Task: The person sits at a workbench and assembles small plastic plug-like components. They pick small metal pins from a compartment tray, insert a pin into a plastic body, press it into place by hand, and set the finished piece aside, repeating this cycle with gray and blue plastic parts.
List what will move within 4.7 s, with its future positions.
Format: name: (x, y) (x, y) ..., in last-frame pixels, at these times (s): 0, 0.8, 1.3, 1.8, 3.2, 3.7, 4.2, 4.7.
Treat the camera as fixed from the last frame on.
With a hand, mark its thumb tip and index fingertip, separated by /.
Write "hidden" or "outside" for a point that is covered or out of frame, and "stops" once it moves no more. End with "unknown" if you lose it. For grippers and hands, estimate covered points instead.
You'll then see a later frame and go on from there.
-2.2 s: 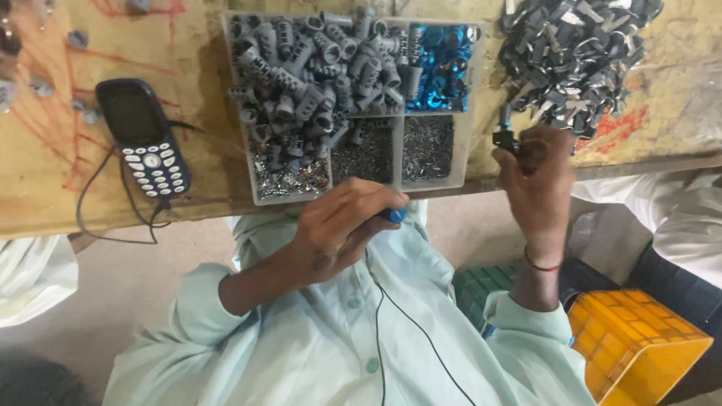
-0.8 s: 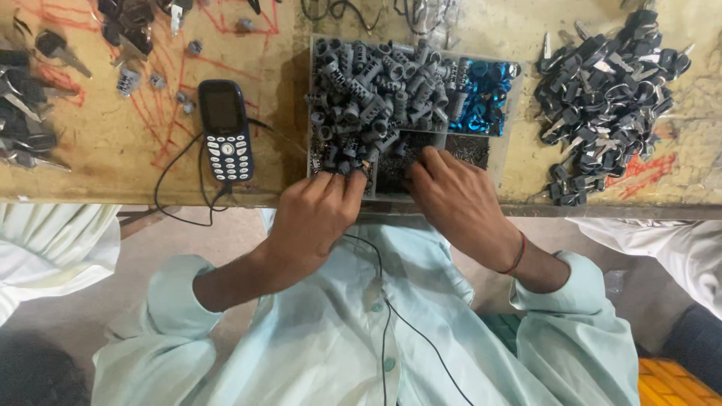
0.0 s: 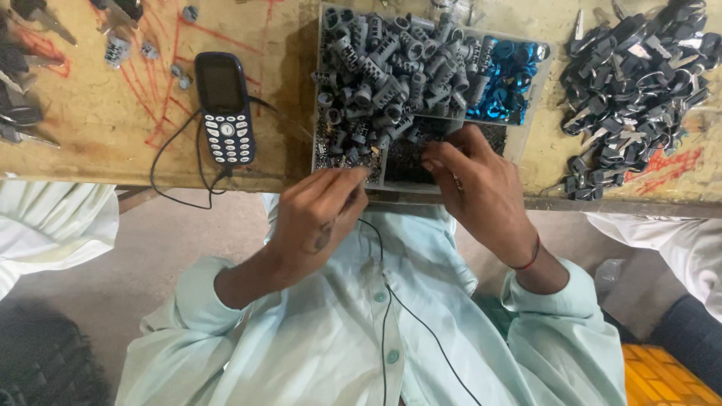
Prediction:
left hand: (359, 192)/(363, 170) (418, 198)/(429, 180) (422, 208)/(432, 189) (372, 197)/(370, 181) (372, 210)/(366, 203) (405, 232)/(400, 221) (241, 162)/(230, 156) (241, 146)/(234, 128)
right hand: (435, 168)/(429, 157) (444, 191)/(440, 188) (436, 207)/(446, 197) (457, 183)/(458, 164) (484, 163)/(484, 154) (490, 165)/(496, 160) (495, 159)/(503, 160) (496, 161)/(500, 161)

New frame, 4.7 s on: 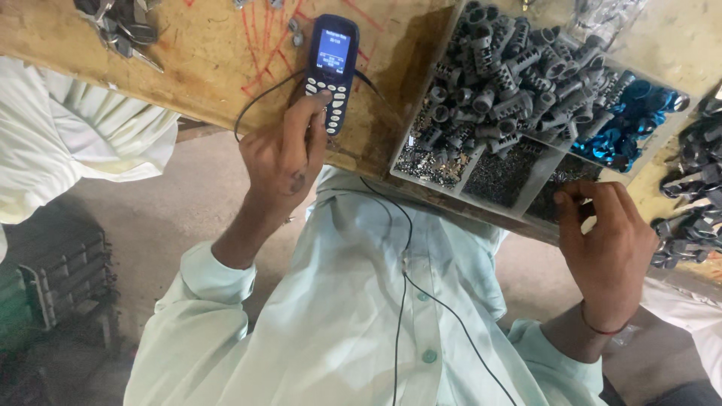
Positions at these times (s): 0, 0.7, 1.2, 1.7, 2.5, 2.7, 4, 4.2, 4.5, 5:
left hand: (320, 114)/(321, 95) (507, 246)/(512, 237) (299, 114)/(291, 100) (316, 107)/(315, 92) (477, 239)/(485, 231) (461, 225)/(463, 209) (485, 250)/(490, 240) (475, 258)/(481, 255) (472, 250)/(473, 249) (480, 261)/(480, 257)
right hand: (566, 198)/(570, 199) (520, 239)/(529, 239) (538, 226)/(538, 231) (544, 218)/(543, 225) (500, 242)/(502, 240) (505, 240)/(507, 239) (497, 247)/(507, 242) (481, 249)/(489, 252) (503, 188)/(515, 175) (506, 171)/(511, 162)

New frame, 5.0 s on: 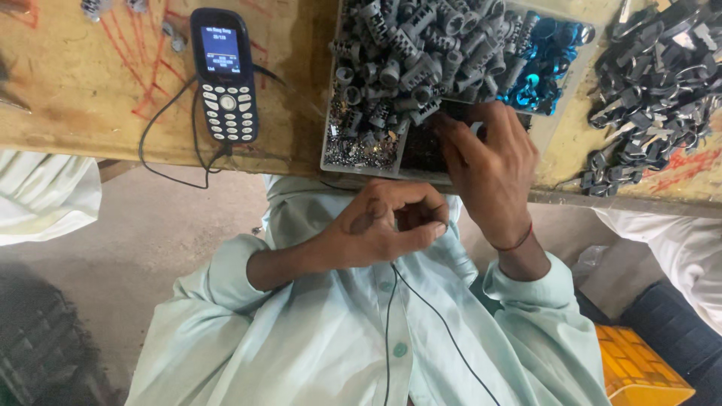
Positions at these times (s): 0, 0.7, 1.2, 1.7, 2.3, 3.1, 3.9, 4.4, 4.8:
gray lock cylinder: hidden (444, 199) (441, 196) (436, 202) (407, 224) hidden (442, 201) hidden hidden
blue metal cap: hidden hidden hidden hidden hidden (548, 103) (447, 197) (447, 206) (441, 194)
left hand: (438, 233)/(438, 228) (430, 204)/(423, 200) (432, 201)/(419, 196) (429, 199)/(423, 190) (435, 232)/(437, 225) (437, 221)/(442, 215) (432, 216)/(432, 209) (437, 208)/(450, 189) (435, 205)/(449, 181)
right hand: (447, 136)/(448, 125) (451, 191)/(448, 178) (452, 201)/(450, 187) (450, 204)/(448, 191) (536, 78)/(543, 81) (574, 87)/(563, 79) (464, 203)/(474, 192) (598, 18)/(586, 10) (505, 15)/(484, 5)

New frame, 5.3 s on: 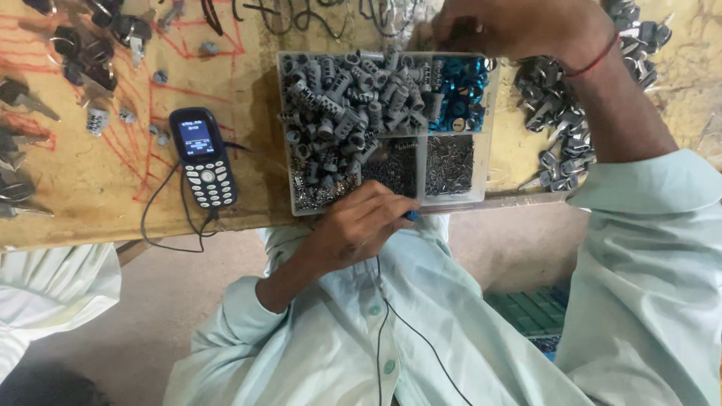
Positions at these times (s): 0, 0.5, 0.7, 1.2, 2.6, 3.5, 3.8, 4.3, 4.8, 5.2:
blue metal cap: (412, 215) (408, 217) (409, 227) (418, 239) (505, 145) stops
pair of black-headed keys: hidden hidden hidden (559, 158) (512, 162) stops
left hand: (405, 225)/(412, 204) (400, 223)/(411, 202) (404, 235)/(412, 215) (416, 247)/(422, 228) (326, 227)/(334, 189) (351, 218)/(344, 209) (389, 210)/(398, 191) (397, 205)/(405, 193) (393, 211)/(396, 197) (395, 214)/(394, 206)
right hand: (440, 49)/(441, 34) (497, 35)/(494, 11) (543, 94)/(549, 79) (538, 140)/(547, 141) (405, 188)/(405, 176) (402, 185)/(405, 174) (422, 194)/(415, 194) (417, 208)/(413, 199) (415, 209)/(426, 191) (441, 188)/(449, 181)

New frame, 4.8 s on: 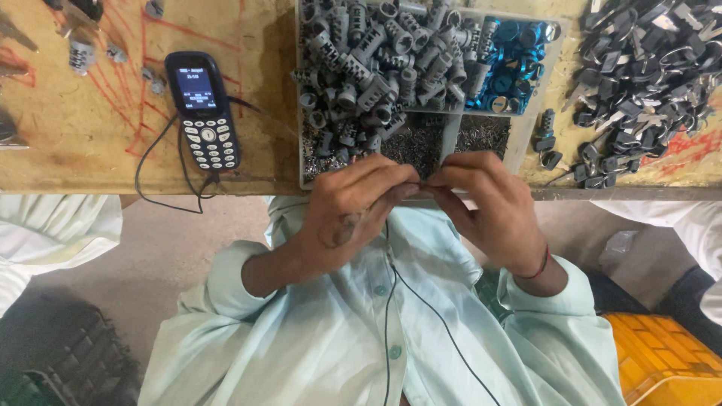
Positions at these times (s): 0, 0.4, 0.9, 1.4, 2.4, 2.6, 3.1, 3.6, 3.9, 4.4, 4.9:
gray lock cylinder: hidden hidden hidden hidden (497, 118) (461, 188) (438, 196) (439, 200) (429, 216) (439, 184) (432, 199)
blue metal cap: hidden hidden hidden hidden hidden hidden hidden hidden hidden (472, 165) (444, 186)
left hand: (408, 191)/(414, 177) (410, 194)/(410, 185) (412, 202)/(413, 195) (422, 198)/(429, 190) (424, 210)/(429, 208) (428, 213)/(433, 210) (431, 202)/(422, 199) (440, 217)/(442, 188) (427, 228)/(429, 216) (418, 202)/(435, 192) (418, 215)/(421, 209)
right hand: (432, 190)/(447, 173) (463, 170)/(472, 163) (495, 158)/(498, 151) (436, 202)/(444, 193) (484, 133)/(498, 121) (453, 201)/(464, 178) (452, 188)/(449, 182) (435, 207)/(452, 183) (507, 92)/(515, 93) (479, 172)/(476, 154) (461, 190)/(459, 179)

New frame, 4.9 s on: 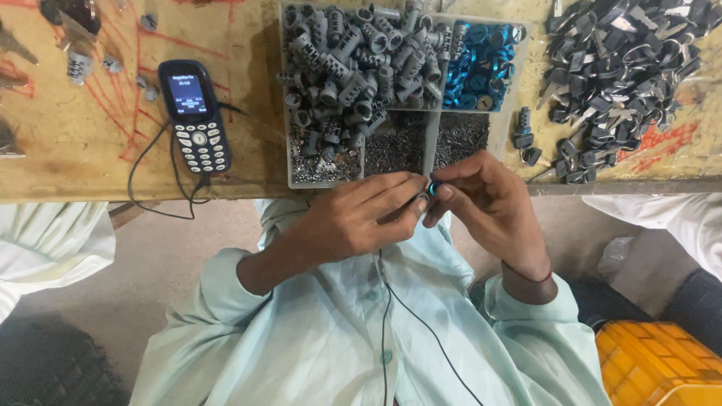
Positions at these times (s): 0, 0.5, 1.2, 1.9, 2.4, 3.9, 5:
pair of black-headed keys: (527, 148) (527, 148) (561, 155) (453, 243) hidden hidden hidden
gray lock cylinder: (420, 198) (404, 201) (417, 207) hidden hidden hidden hidden
blue metal cap: (432, 188) (411, 199) (427, 208) hidden hidden hidden hidden
left hand: (407, 215)/(409, 208) (407, 211)/(407, 198) (424, 215)/(433, 192) (416, 252)/(406, 241) (332, 192)/(344, 161) (341, 188)/(339, 172) (409, 203)/(421, 183)
right hand: (448, 191)/(446, 181) (423, 204)/(431, 184) (550, 167)/(569, 155) (461, 277)/(430, 212) (416, 164)/(419, 152) (422, 168)/(426, 167) (433, 192)/(426, 191)

